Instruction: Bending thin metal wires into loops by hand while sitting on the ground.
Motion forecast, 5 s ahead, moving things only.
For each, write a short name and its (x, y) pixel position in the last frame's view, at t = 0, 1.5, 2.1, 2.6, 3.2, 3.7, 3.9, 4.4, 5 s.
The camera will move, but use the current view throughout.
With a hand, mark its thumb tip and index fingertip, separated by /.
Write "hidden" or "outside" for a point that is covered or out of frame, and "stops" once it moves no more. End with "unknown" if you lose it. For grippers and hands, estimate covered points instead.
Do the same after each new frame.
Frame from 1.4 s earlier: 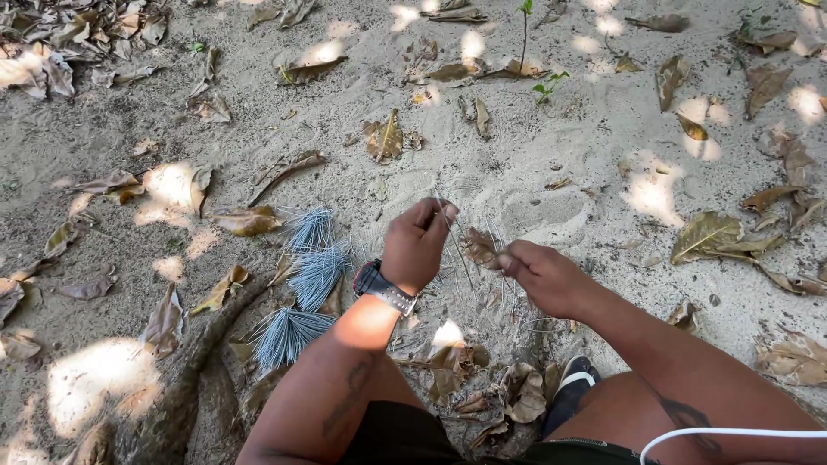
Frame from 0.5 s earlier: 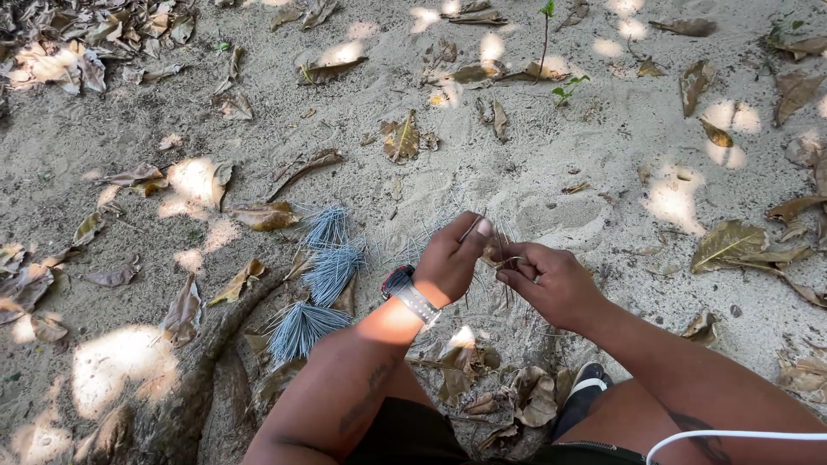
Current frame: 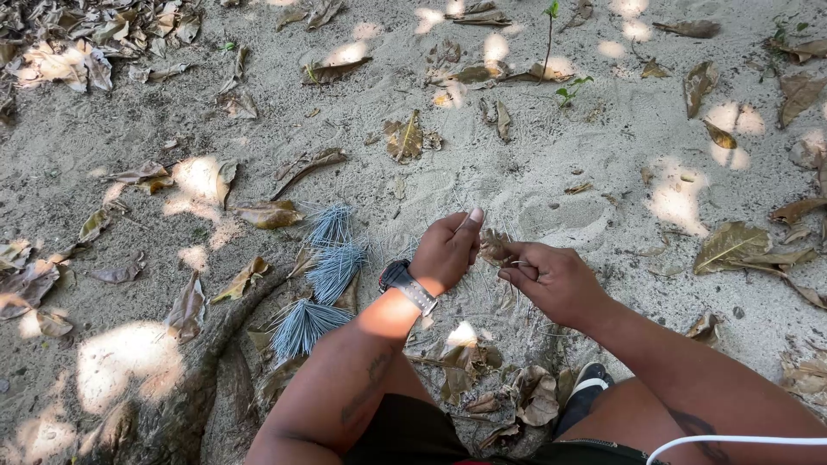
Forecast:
bundle of bent metal wires: hidden (456, 282) hidden hidden hidden (471, 276) (478, 267) (509, 290) (568, 314)
left hand: (476, 213)/(479, 249) (466, 209)/(468, 250) (496, 244)/(478, 273) (484, 244)/(472, 267) (490, 249)/(481, 269) (472, 219)/(486, 247) (460, 209)/(494, 240) (522, 209)/(520, 250) (565, 219)/(572, 233)
right hand: (504, 274)/(529, 290) (508, 280)/(512, 283) (524, 251)/(513, 253) (521, 263)/(516, 238) (510, 266)/(506, 245) (498, 286)/(495, 268) (485, 304)/(500, 239) (525, 243)/(508, 247) (558, 249)/(555, 252)

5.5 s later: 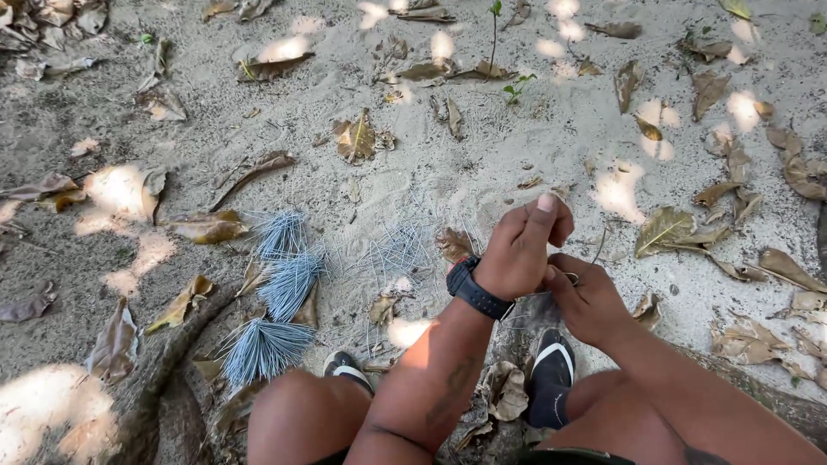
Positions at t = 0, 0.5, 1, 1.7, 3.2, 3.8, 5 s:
bundle of bent metal wires: (541, 307) (569, 300) (561, 297) (563, 303) (582, 291) (573, 291) (575, 292)
long looped metal wire: hidden (532, 286) (524, 285) (528, 292) (547, 275) (539, 276) (541, 281)
left hand: (542, 195)/(570, 234) (431, 281)/(411, 278) (414, 307)/(407, 317) (420, 332)/(401, 330) (467, 221)/(467, 223) (450, 208)/(449, 210) (458, 191)/(467, 185)
right hand: (548, 263)/(532, 276) (560, 270)/(557, 286) (553, 268)/(549, 282) (554, 274)/(552, 291) (575, 256)/(571, 274) (562, 255)/(560, 275) (560, 258)/(561, 277)

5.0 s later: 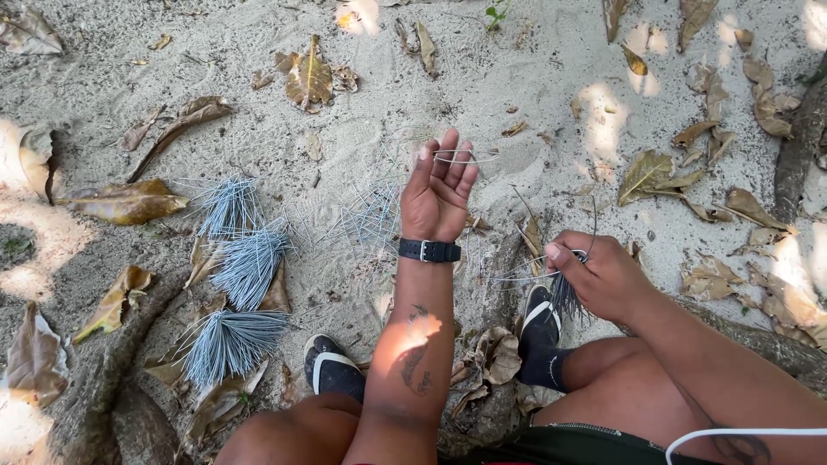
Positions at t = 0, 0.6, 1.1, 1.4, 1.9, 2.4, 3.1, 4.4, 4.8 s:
bundle of bent metal wires: (567, 289) (561, 278) (576, 274) (583, 273) (578, 293) (579, 294) (576, 282) (577, 294) (570, 280)
long looped metal wire: (527, 274) (530, 255) (548, 247) (553, 246) (533, 275) (537, 271) (542, 265) hidden (537, 267)
thin metal wire: (455, 156) (517, 196) (520, 198) (522, 200) (526, 203) (527, 212) (535, 213) (516, 210) (540, 240)
left hand: (421, 153)/(433, 146) (485, 169)/(493, 151) (537, 230)/(539, 188) (477, 190)/(477, 183) (507, 185)/(499, 180) (518, 202)/(510, 194) (531, 216)/(524, 207) (503, 194)/(506, 177) (535, 232)/(537, 221)
right hand: (553, 248)/(550, 269) (567, 232)/(556, 252) (597, 227)/(582, 247) (605, 227)/(589, 252) (562, 245)/(562, 269) (559, 245)/(560, 273) (569, 236)/(565, 260) (556, 249)/(557, 274) (565, 236)/(560, 261)

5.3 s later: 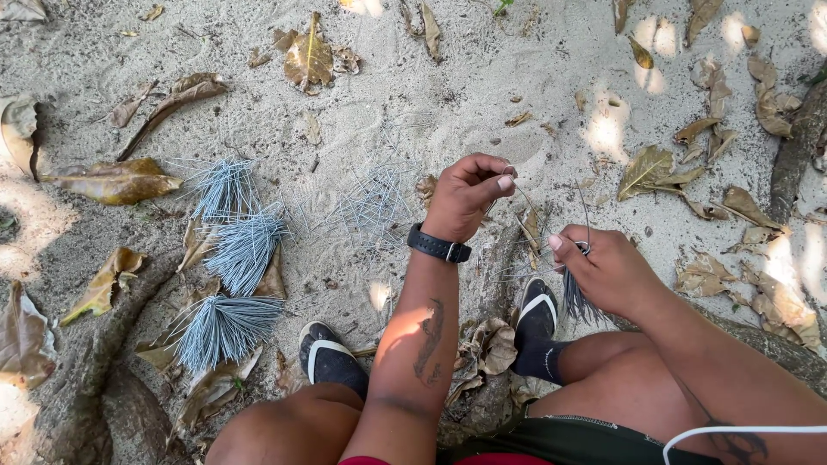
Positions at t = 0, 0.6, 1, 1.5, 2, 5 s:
bundle of bent metal wires: (579, 292) (581, 286) (579, 298) (530, 294) (523, 308) (522, 247)
long looped metal wire: (546, 262) (558, 262) (555, 280) (500, 286) hidden hidden
left hand: (506, 181)/(501, 169) (408, 182)/(398, 172) (383, 277)/(373, 272) (349, 194)/(346, 190) (424, 180)/(413, 150) (563, 311)/(514, 185)
right hand: (560, 240)/(559, 267) (615, 252)/(597, 250) (596, 262)/(601, 278) (541, 246)/(533, 261) (499, 258)/(500, 287) (528, 194)/(517, 186)

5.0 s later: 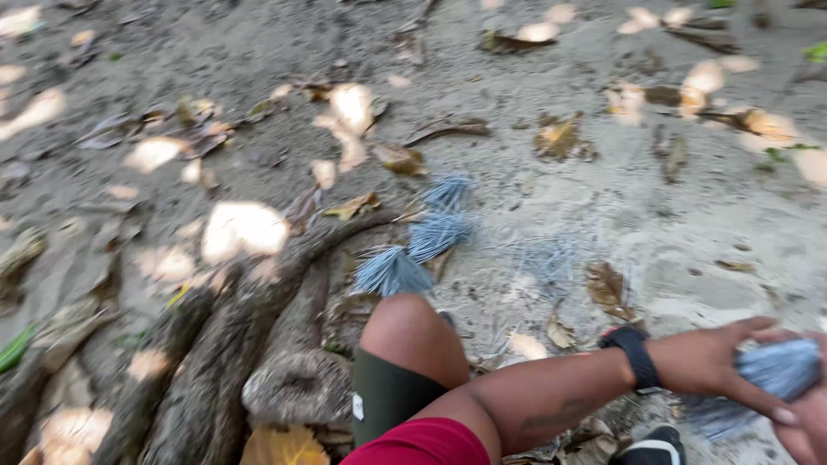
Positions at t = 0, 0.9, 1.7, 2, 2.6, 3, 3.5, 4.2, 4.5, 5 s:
bundle of bent metal wires: (756, 385) (729, 377) (676, 346) (711, 341) outside (777, 364) (730, 340) (580, 373) (609, 348) (617, 338)
long looped metal wire: hidden hidden hidden hidden hidden (727, 285) (708, 283) (719, 338) stops
left hand: (766, 408)/(772, 319) (720, 433)/(710, 403) (690, 339)/(693, 333) (671, 314)/(687, 323) (697, 321)/(692, 306) (695, 325)/(685, 306) (674, 301)/(659, 298) (570, 345)/(560, 353) (579, 322)/(565, 333) (540, 325)/(522, 320)
right hand: (794, 351)/(782, 339) (751, 347)/(738, 375) (699, 309)/(706, 302) (692, 304)/(695, 284) (723, 299)/(688, 326) (733, 308)/(715, 312) (700, 328)/(722, 329) (752, 355)/(733, 362) (757, 362)/(740, 370) (752, 360)/(735, 369)

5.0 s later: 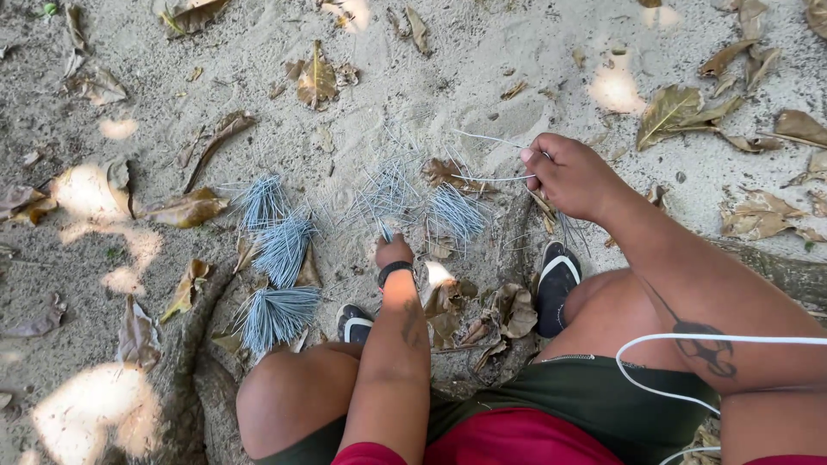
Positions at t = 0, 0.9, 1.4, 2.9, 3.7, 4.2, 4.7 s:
long looped metal wire: (507, 160) (496, 139) (484, 191) (533, 105) (528, 129) (510, 133) (508, 141)
thin metal wire: hidden hidden hidden hidden (430, 159) (429, 156) (436, 176)
left hand: (400, 229)/(386, 234) (506, 182)/(512, 163) (425, 205)/(426, 210) (406, 209)/(389, 207) (429, 167)/(425, 162) (430, 163)/(421, 162) (428, 178)/(429, 176)
right hand: (534, 161)/(528, 176) (512, 169)/(511, 167) (517, 198)/(522, 209) (554, 102)/(531, 140) (499, 155)/(494, 163) (496, 159)/(488, 160) (498, 172)/(496, 172)

